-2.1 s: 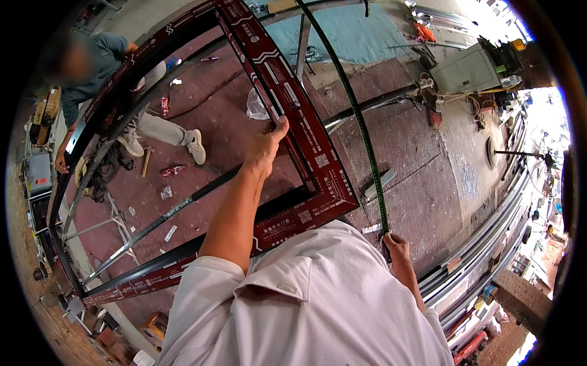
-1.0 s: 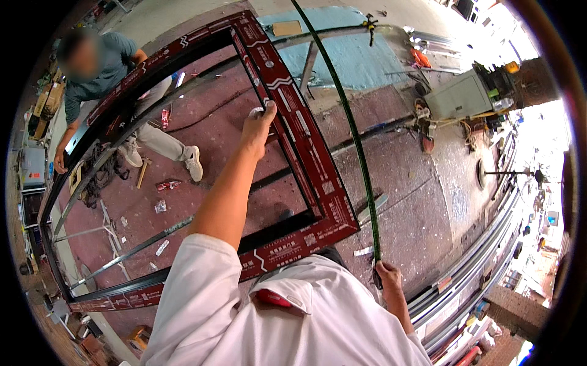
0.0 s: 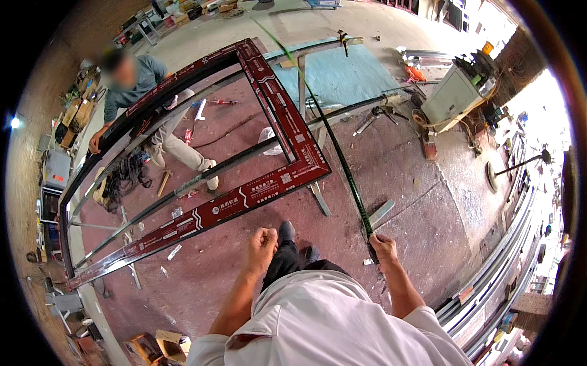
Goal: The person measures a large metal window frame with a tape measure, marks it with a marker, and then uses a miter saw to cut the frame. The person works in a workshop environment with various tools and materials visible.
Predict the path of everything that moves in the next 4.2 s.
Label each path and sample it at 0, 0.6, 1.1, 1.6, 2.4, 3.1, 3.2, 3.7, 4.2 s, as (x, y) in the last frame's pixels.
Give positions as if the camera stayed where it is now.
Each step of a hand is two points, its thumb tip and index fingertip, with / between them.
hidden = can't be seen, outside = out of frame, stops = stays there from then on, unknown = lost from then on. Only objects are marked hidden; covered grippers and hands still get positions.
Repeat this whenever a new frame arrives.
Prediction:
tape measure with green blade: (374, 251) (354, 291) (332, 316) (347, 312) (330, 319) (260, 271) (237, 275) (188, 270) (174, 286)
left hand: (274, 230)/(275, 238) (320, 247)/(320, 257) (338, 250)/(341, 261) (324, 267)/(326, 274) (217, 308)/(220, 310) (169, 325)/(175, 326) (165, 329)/(171, 330) (137, 318)/(142, 319) (120, 322)/(124, 323)
right hand: (371, 236)/(370, 244) (354, 272)/(347, 277) (337, 302)/(327, 306) (346, 303)/(340, 305) (325, 308)/(326, 314) (252, 267)/(256, 269) (230, 269)/(233, 270) (183, 257)/(184, 260) (172, 277)/(170, 279)

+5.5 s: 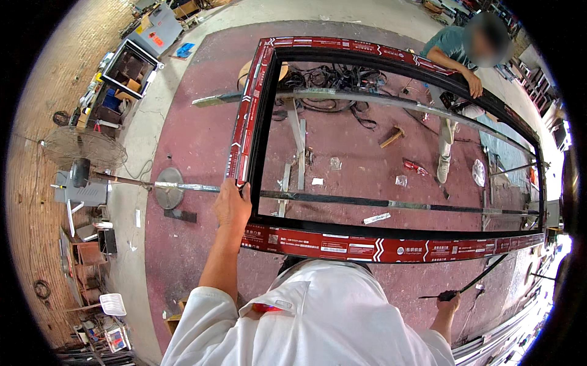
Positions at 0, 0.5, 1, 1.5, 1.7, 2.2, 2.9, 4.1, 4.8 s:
left hand: (246, 186)/(233, 187) (256, 178)/(243, 176) (260, 156)/(248, 154) (255, 155)/(244, 150) (256, 152)/(246, 151) (257, 149)/(247, 153) (254, 149)/(226, 144) (252, 147)/(222, 144) (253, 145)/(227, 151)

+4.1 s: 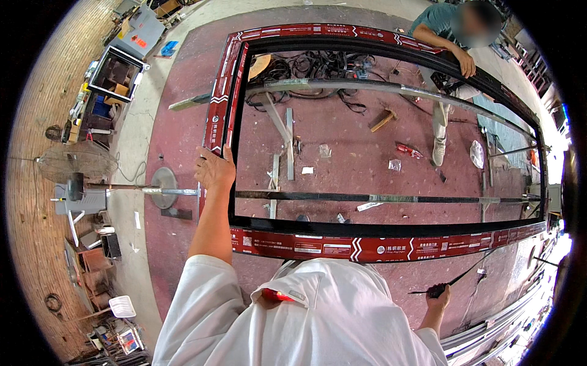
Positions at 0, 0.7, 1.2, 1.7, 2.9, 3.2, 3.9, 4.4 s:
large red and black metal window frame: (378, 143) (369, 144) (367, 142) (368, 142) (370, 137) (368, 139) (361, 140) (359, 139)
left hand: (226, 148)/(198, 148) (227, 146)/(203, 154) (230, 145)/(207, 155) (226, 145)/(200, 154) (231, 112)/(205, 124) (236, 82)/(207, 91) (235, 72)/(210, 82) (239, 60)/(210, 69)

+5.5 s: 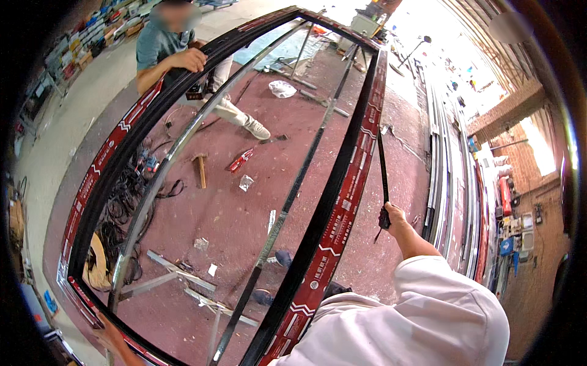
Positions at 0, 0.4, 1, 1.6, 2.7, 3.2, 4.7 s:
tape measure with green blade: (385, 218) (391, 240) (359, 276) (396, 254) (405, 265) (400, 260) outside
large red and black metal window frame: (229, 183) (234, 178) (245, 151) stops
left hand: (98, 311)/(94, 326) (105, 320)/(101, 330) outside (386, 264)/(378, 260) (408, 249)/(408, 250) (405, 244)/(404, 244) (320, 360)/(313, 361)
right hand: (385, 202)/(384, 207) (392, 225)/(391, 229) (358, 262)/(357, 264) (395, 242)/(393, 245) (409, 250)/(401, 250) (404, 248)/(393, 248) (377, 229)/(375, 234)

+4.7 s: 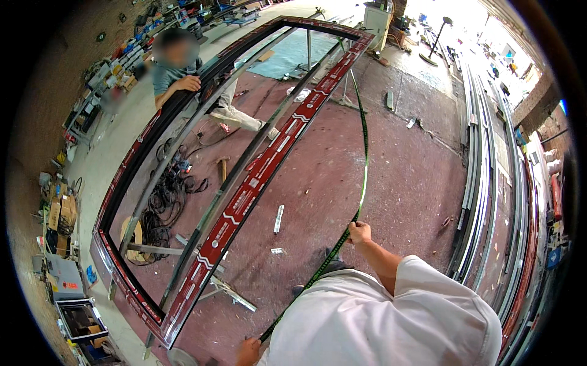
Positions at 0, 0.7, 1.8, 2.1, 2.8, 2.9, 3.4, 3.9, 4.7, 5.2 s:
tape measure with green blade: (256, 348) outside outside outside (186, 354) (187, 354) (186, 354) (185, 354) (197, 357) (196, 357)
large red and black metal window frame: (211, 151) (211, 151) (194, 223) (195, 227) (199, 244) (199, 246) (197, 246) (196, 244) (195, 209) (204, 202)
left hand: (260, 343)/(257, 343) outside (231, 360)/(238, 363) (209, 356)/(215, 359) (180, 342)/(184, 341) (180, 342)/(184, 341) (180, 341)/(184, 340) (178, 341)/(183, 339) (191, 345)/(191, 341) (190, 344)/(192, 342)
right hand: (350, 222)/(347, 227) (297, 272)/(300, 275) (153, 307)/(165, 306) (151, 311)/(164, 311) (152, 315)/(163, 316) (152, 315)/(163, 317) (153, 316)/(165, 317) (154, 316)/(165, 317) (119, 269)/(132, 274) (113, 255)/(123, 261)

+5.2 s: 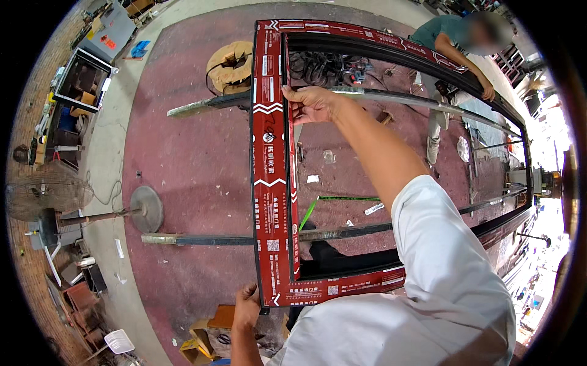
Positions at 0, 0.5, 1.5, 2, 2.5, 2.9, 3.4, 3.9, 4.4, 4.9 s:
tape measure with green blade: (262, 308) (262, 310) (268, 315) (269, 313) (268, 313) (270, 312) (269, 312) (271, 313) (274, 318) (288, 320)
large red and black metal window frame: (394, 157) (391, 157) (386, 153) (389, 157) (370, 169) (371, 174) (369, 191) (378, 195) (375, 217) (384, 257)
left hand: (264, 286)/(270, 285) (264, 287)/(269, 285) (263, 289)/(265, 288) (264, 288)/(266, 286) (265, 291)/(266, 286) (263, 286)/(269, 287) (270, 295)/(271, 291) (274, 296)/(279, 299) (280, 302)/(284, 308) (294, 304)/(298, 310)
right hand: (283, 87)/(280, 105) (281, 69)/(278, 85) (289, 46)/(285, 67) (289, 57)/(297, 53) (289, 56)/(280, 70) (290, 54)/(281, 64) (292, 114)/(289, 136) (298, 138)/(298, 146) (298, 196)/(292, 202) (307, 288)/(313, 287)

